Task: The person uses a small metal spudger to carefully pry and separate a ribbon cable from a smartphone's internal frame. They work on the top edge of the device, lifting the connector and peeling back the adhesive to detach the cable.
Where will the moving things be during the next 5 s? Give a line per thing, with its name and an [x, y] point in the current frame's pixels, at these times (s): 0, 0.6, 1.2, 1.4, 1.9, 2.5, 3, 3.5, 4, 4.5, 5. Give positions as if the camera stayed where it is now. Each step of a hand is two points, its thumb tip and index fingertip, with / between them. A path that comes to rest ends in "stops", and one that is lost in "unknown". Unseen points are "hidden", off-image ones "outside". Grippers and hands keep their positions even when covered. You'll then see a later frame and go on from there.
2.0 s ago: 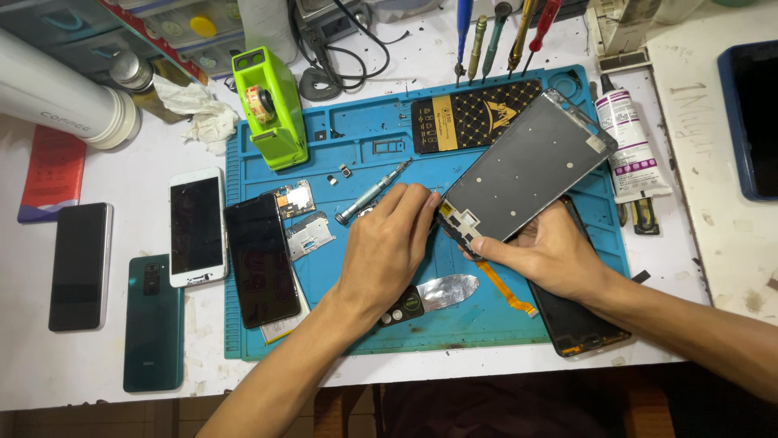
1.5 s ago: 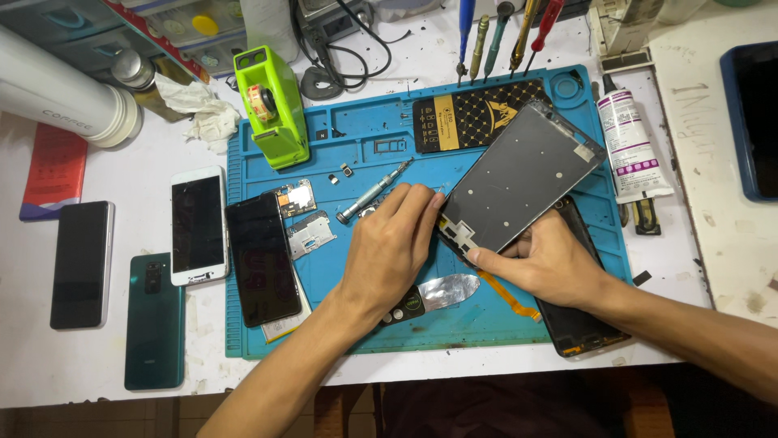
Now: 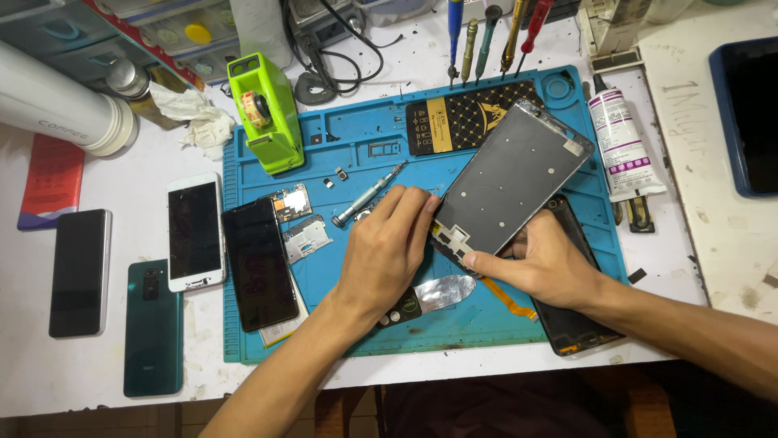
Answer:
black smartphone frame: [512, 184] [518, 176] [517, 177] [522, 172] [555, 152] [540, 165] [527, 163] [531, 159] [533, 170] [482, 214] [485, 240]
small metal spudger: hidden hidden hidden hidden hidden [419, 197] [426, 201] [402, 195] [414, 196] [394, 183] [372, 168]
left hand: [433, 201]/[430, 213] [431, 200]/[425, 215] [431, 200]/[428, 215] [432, 198]/[424, 214] [420, 190]/[419, 204] [432, 201]/[431, 200] [428, 205]/[425, 209] [401, 198]/[404, 168] [427, 202]/[431, 207] [364, 176]/[380, 180] [402, 193]/[389, 150]
right hand: [470, 259]/[465, 229] [474, 246]/[471, 226] [473, 253]/[470, 235] [470, 244]/[467, 227] [486, 223]/[488, 213] [475, 239]/[476, 217] [472, 239]/[469, 222] [479, 233]/[476, 221] [519, 225]/[482, 216] [657, 220]/[467, 213] [511, 227]/[442, 244]

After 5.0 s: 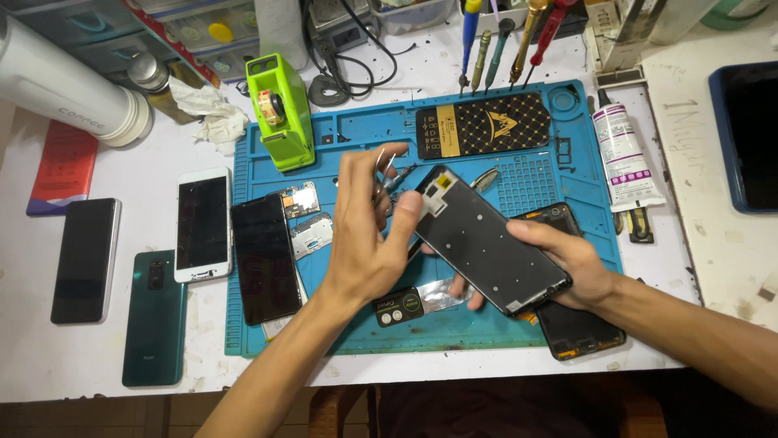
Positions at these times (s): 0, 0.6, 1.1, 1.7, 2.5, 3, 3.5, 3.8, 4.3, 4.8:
black smartphone frame: [489, 243] [504, 200] stops
small metal spudger: [384, 168] [429, 204] [435, 220] [434, 221] [435, 222] [434, 230] [435, 231] [436, 231] [434, 229] [433, 221]
left hand: [412, 193]/[401, 151] [434, 203]/[436, 209] [453, 218]/[450, 221] [450, 221]/[452, 223] [452, 222]/[452, 222] [453, 230]/[451, 232] [455, 230]/[453, 234] [455, 232]/[453, 234] [453, 229]/[451, 231] [450, 221]/[449, 223]
right hand: [515, 231]/[447, 246] [548, 192]/[470, 197] [549, 196]/[476, 198] [551, 198]/[477, 200] [547, 204]/[479, 195] [549, 201]/[477, 195] [548, 203]/[478, 195] [549, 202]/[478, 193] [547, 205]/[479, 195] [541, 204]/[480, 191]

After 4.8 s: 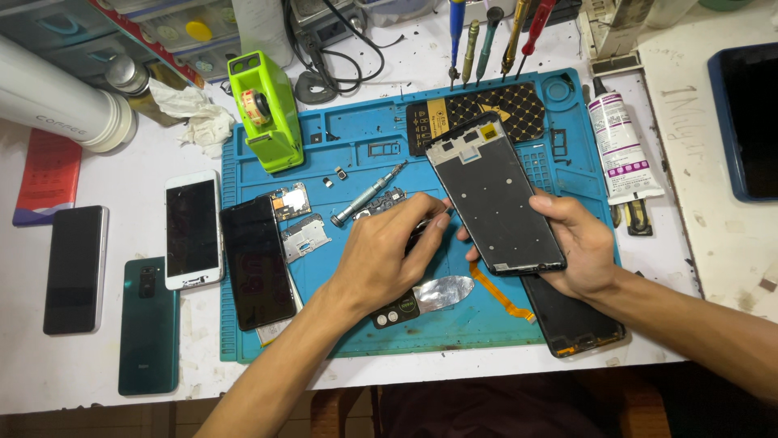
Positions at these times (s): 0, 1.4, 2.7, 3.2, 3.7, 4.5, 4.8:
black smartphone frame: [495, 197] [491, 203] [491, 204] [490, 205] [489, 208] [491, 215] [490, 216]
small metal spudger: [425, 221] [408, 212] [408, 214] [407, 214] [398, 204] [394, 180] [396, 179]
left hand: [442, 221]/[442, 222] [425, 201]/[425, 207] [428, 204]/[427, 209] [426, 202]/[425, 207] [416, 194]/[416, 201] [398, 186]/[397, 191] [400, 188]/[399, 191]
right hand: [536, 200]/[474, 188] [531, 199]/[460, 194] [531, 205]/[465, 199] [532, 204]/[463, 199] [533, 202]/[460, 199] [531, 208]/[459, 206] [527, 209]/[457, 208]

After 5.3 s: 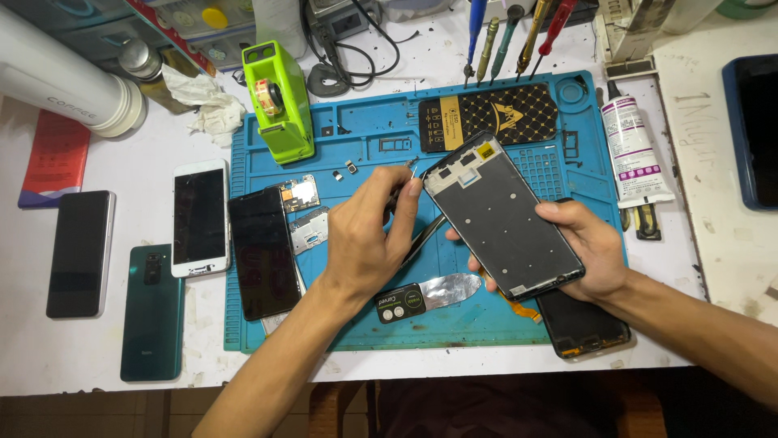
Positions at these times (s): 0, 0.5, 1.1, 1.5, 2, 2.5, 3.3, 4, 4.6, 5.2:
black smartphone frame: [502, 218] [502, 223] [500, 230] [502, 226] [501, 224] [501, 218] [506, 220] [502, 219] [502, 221] [497, 236]
small metal spudger: [407, 179] [409, 182] [399, 193] [398, 194] [398, 192] [401, 190] [406, 188] [407, 180] [409, 180] [412, 188]
right hand: [541, 204]/[464, 211] [537, 207]/[462, 213] [530, 212]/[457, 214] [534, 208]/[459, 214] [534, 209]/[462, 214] [538, 209]/[468, 209] [548, 219]/[472, 209] [541, 219]/[472, 208] [537, 213]/[466, 212] [526, 211]/[455, 224]

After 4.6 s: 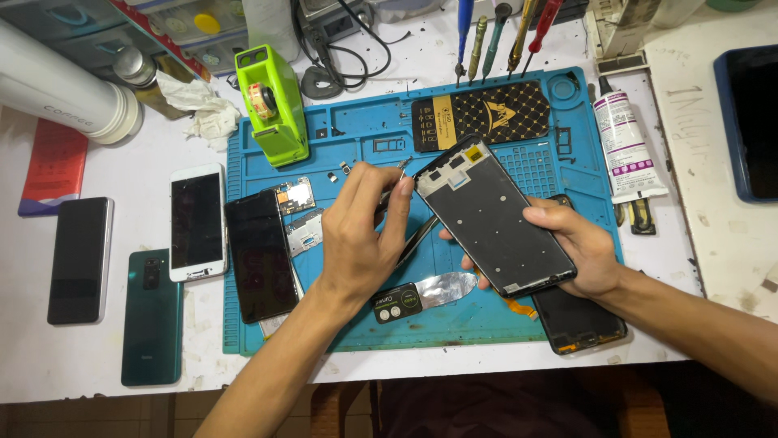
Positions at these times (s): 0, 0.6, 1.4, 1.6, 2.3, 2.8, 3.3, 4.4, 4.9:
black smartphone frame: [494, 218] [490, 233] [485, 248] [486, 250] [487, 251] [487, 257] [501, 252] stops
small metal spudger: [400, 179] [403, 188] [405, 199] [407, 200] [413, 199] [414, 197] [430, 188] [442, 189] [443, 192]
left hand: [404, 182]/[403, 186] [411, 183]/[407, 186] [419, 192]/[413, 189] [422, 195]/[415, 191] [426, 196]/[418, 194] [428, 198]/[419, 195] [421, 194]/[429, 187] [428, 201]/[434, 191] [430, 198]/[435, 197]
right hand: [527, 210]/[459, 210] [517, 207]/[449, 222] [511, 232]/[446, 246] [510, 234]/[446, 249] [511, 238]/[450, 250] [512, 235]/[444, 247] [507, 203]/[452, 171] [504, 201]/[451, 178] [499, 208]/[452, 189]

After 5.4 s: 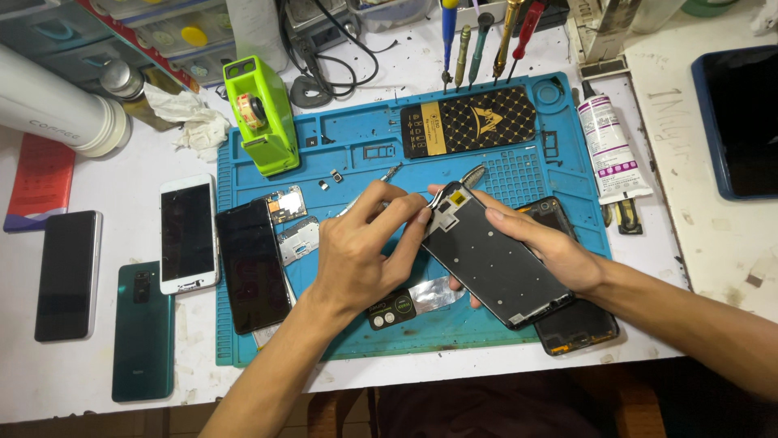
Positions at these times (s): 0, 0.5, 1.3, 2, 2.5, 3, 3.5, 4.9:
right hand: [489, 211]/[439, 191] [485, 214]/[438, 195] [486, 209]/[437, 190] [485, 217]/[442, 201] [486, 208]/[438, 193] [481, 221]/[442, 213] [482, 223]/[443, 229] [474, 225]/[432, 210]

